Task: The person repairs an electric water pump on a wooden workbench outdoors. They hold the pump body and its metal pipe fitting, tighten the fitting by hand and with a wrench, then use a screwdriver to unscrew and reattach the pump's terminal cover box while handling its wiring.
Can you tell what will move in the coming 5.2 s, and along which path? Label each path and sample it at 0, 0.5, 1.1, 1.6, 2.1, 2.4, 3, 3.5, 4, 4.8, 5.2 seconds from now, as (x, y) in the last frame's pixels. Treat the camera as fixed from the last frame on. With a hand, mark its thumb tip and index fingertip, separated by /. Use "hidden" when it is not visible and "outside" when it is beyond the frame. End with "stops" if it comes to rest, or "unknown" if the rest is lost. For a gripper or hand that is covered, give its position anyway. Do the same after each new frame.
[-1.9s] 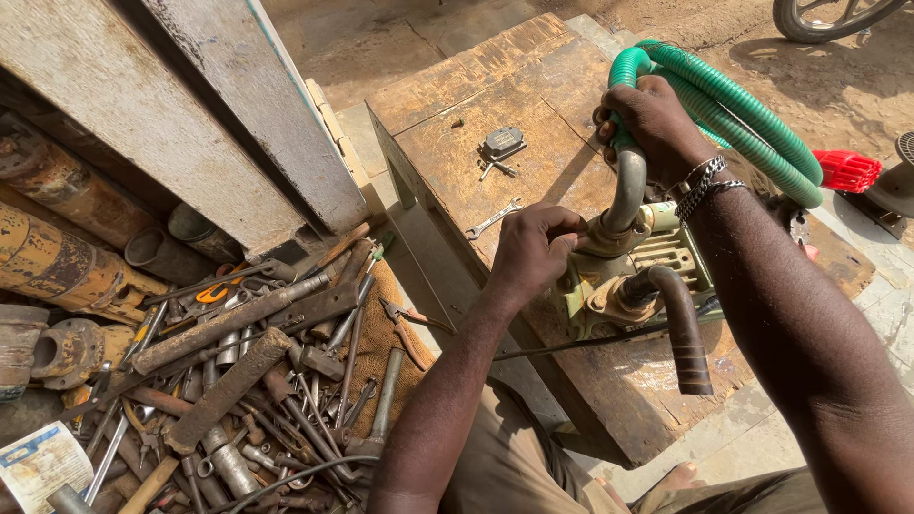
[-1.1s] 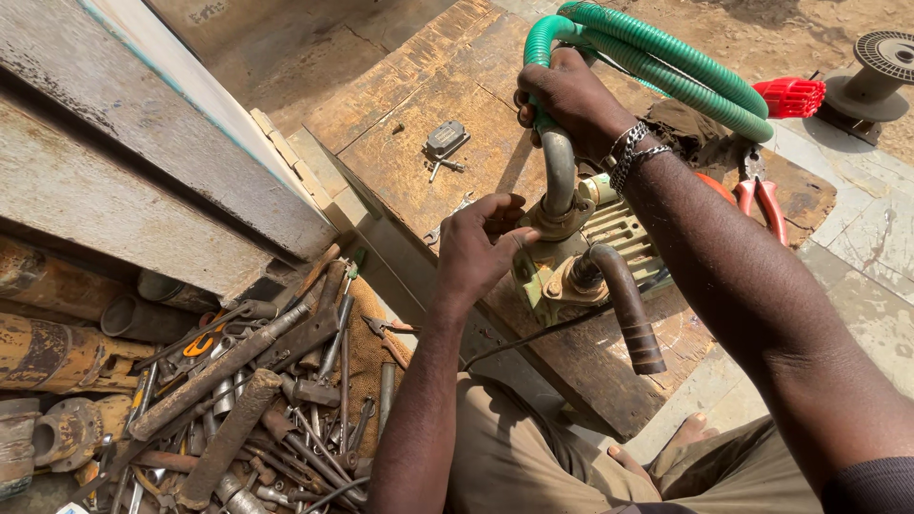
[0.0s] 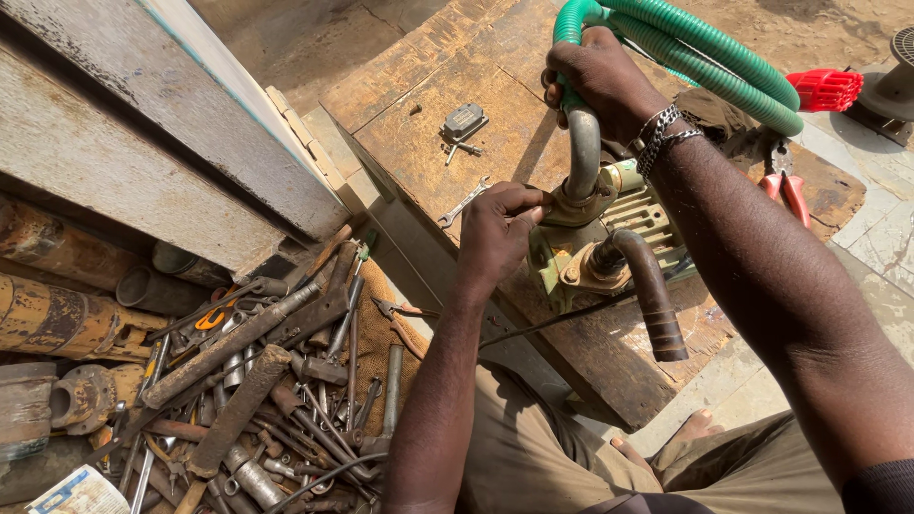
green hose with metal pipe fitting: (568, 34) (568, 37) (562, 41) (552, 49) (556, 74) (578, 64) (578, 64) (578, 64) (576, 69) (581, 53) (580, 53)
short rusty hex bolt: (416, 110) (416, 110) (416, 110) (416, 110) (416, 110) (416, 110) (498, 123) (630, 144) (611, 184) (671, 166) hidden
left hand: (541, 212)/(547, 201) (541, 210)/(540, 203) (535, 215)/(536, 208) (524, 218)/(528, 209) (530, 215)/(533, 204) (540, 220)/(532, 204) (420, 106)/(426, 99) (631, 144)/(625, 114) (599, 94)/(549, 91) (602, 71)/(581, 47) (597, 71)/(567, 53)
right hand: (550, 65)/(550, 81) (551, 63)/(557, 68) (545, 65)/(549, 74) (535, 70)/(546, 66) (554, 37)/(555, 82) (648, 150)/(641, 127) (649, 185)/(658, 141) (654, 162)/(668, 118) (631, 182)/(624, 163) (680, 169)/(669, 157) (652, 212)/(645, 195)

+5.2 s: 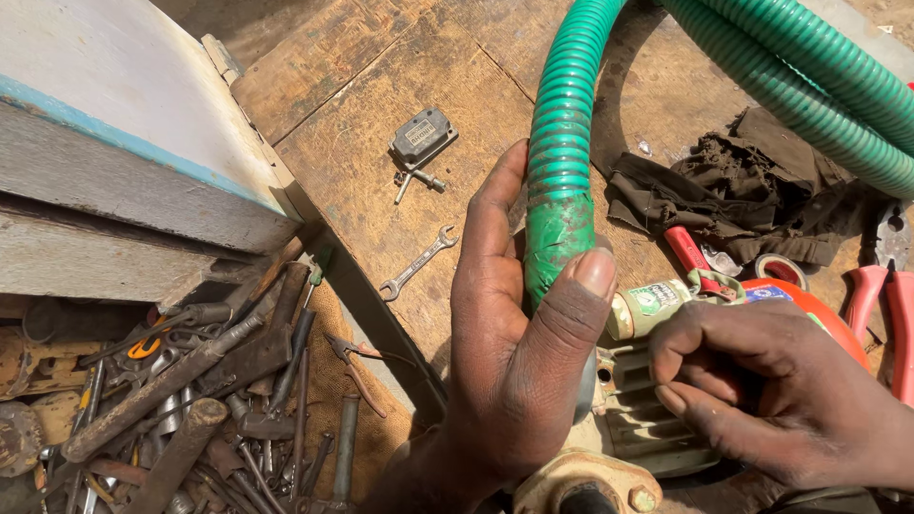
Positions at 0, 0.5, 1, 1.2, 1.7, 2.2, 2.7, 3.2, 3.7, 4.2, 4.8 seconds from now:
green hose with metal pipe fitting: (560, 193) (561, 207) (559, 210) (559, 209) (550, 194) (550, 183) (522, 271) (551, 169) (541, 163) (540, 166) (547, 160)
short rusty hex bolt: hidden hidden hidden hidden hidden outside (660, 490) (650, 426) (594, 388) stops
left hand: (588, 267)/(542, 156) (595, 266)/(548, 156) (598, 265)/(539, 166) (582, 280)/(521, 161) (590, 244)/(507, 146) (585, 258)/(603, 228) (503, 208)/(512, 196) (572, 244)/(595, 200) (571, 243)/(595, 203) (572, 248)/(597, 201) (573, 247)/(593, 189)
right hand: (675, 394)/(667, 359) (712, 413)/(707, 375) (644, 440)/(622, 341) (619, 399)/(591, 332) (640, 396)/(599, 333) (613, 395)/(581, 332) outside (686, 435)/(678, 418) (628, 418)/(615, 401) (615, 422)/(607, 388) (601, 409)/(629, 379)

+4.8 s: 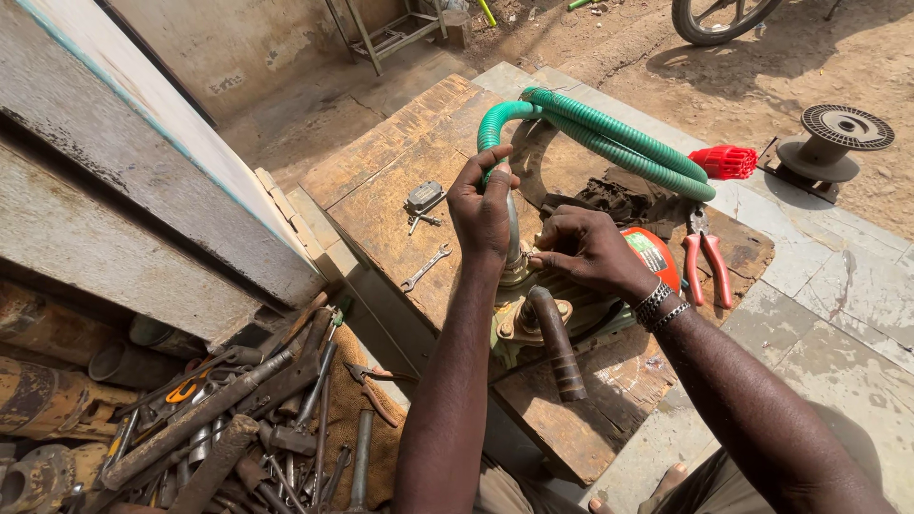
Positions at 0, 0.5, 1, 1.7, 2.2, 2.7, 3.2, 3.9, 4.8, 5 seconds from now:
small silver open-ended wrench: (426, 267) (426, 267) (426, 267) (426, 267) (426, 267) (426, 267) (426, 267) (422, 264) (513, 251) (665, 178)
green hose with metal pipe fitting: (490, 138) (489, 139) (490, 138) (494, 153) (495, 156) (495, 155) (493, 156) stops
short rusty hex bolt: (530, 256) (530, 253) (529, 252) (528, 255) (529, 253) (528, 252) (530, 256) (527, 250) (559, 261) (569, 264)
left hand: (504, 168)/(508, 148) (504, 169)/(508, 149) (503, 170)/(507, 148) (481, 174)/(485, 139) (484, 174)/(485, 138) (482, 177)/(485, 138) (483, 173)/(486, 138) (425, 256)/(401, 240) (533, 299)/(524, 288) (564, 262)/(532, 219)
right hand: (534, 262)/(545, 246) (539, 257)/(536, 244) (536, 260)/(537, 245) (536, 265)/(537, 246) (535, 259)/(534, 245) (535, 258)/(535, 246) (534, 268)/(526, 247) (532, 257)/(539, 246) (596, 273)/(551, 240) (687, 177)/(641, 180)

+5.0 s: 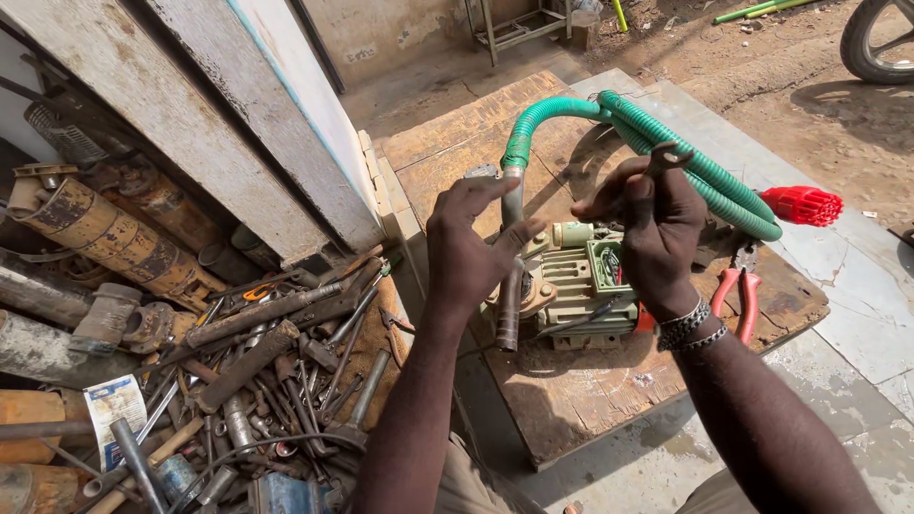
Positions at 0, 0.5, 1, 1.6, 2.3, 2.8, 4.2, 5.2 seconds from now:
small silver open-ended wrench: (658, 183) (570, 233) (568, 237) (572, 240) (560, 261) (632, 214) (575, 232) (560, 218)
left hand: (536, 236)/(516, 192) (532, 208)/(531, 220) (537, 208)/(527, 226) (539, 209)/(535, 229) (539, 208)/(535, 229) (545, 248)/(534, 218) (536, 248)/(538, 223) (529, 247)/(524, 200)
right hand: (638, 171)/(610, 172) (562, 229)/(567, 219) (571, 240)/(559, 218) (574, 250)/(564, 222) (555, 294)/(554, 275) (645, 216)/(643, 210) (579, 232)/(593, 233) (557, 206)/(559, 212)

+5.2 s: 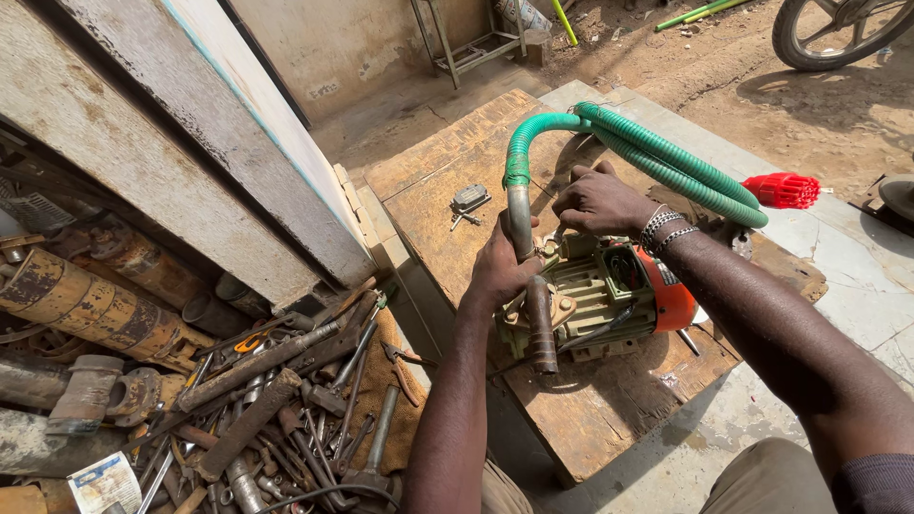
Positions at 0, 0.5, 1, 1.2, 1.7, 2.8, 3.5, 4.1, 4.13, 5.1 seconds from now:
small silver open-ended wrench: (560, 230) (573, 263) (569, 243) (567, 259) (567, 245) (567, 241) (570, 258) (564, 241) stops
right hand: (561, 219)/(561, 224) (590, 265)/(593, 270) (581, 237)/(590, 239) (577, 271)/(592, 270) (580, 243)/(577, 237) (574, 234)/(579, 228) (582, 261)/(592, 266) (573, 230)/(569, 226) (573, 232)/(569, 228) (566, 235)/(555, 219)

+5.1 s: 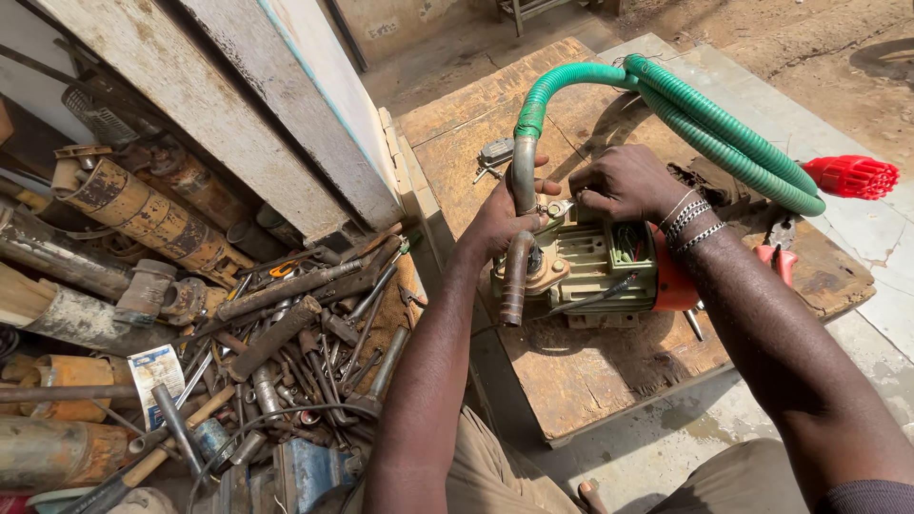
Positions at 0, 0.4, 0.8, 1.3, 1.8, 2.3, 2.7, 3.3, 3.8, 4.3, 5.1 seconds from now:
small silver open-ended wrench: (570, 206) (581, 218) (583, 209) (580, 201) (594, 196) (578, 202) (578, 204) (580, 203) (572, 210) (573, 219) (599, 209)
short rusty hex bolt: (554, 210) (558, 211) (556, 210) (560, 208) (569, 197) (558, 208) (557, 210) (558, 209) (557, 210) (556, 210) (570, 204)
left hand: (539, 226)/(542, 158) (543, 228)/(544, 165) (547, 224)/(549, 169) (544, 225)/(549, 174) (546, 223)/(543, 165) (544, 225)/(546, 161) (543, 225)/(546, 162) (534, 230)/(545, 164) (539, 228)/(548, 165) (538, 226)/(545, 163) (541, 222)/(547, 176)
right hand: (574, 197)/(568, 178) (594, 243)/(599, 221) (606, 210)/(597, 204) (597, 185)/(595, 196) (620, 188)/(618, 189) (594, 193)/(592, 189) (590, 192)/(590, 186) (602, 192)/(594, 185) (588, 218)/(586, 212) (585, 244)/(591, 227) (628, 227)/(619, 209)

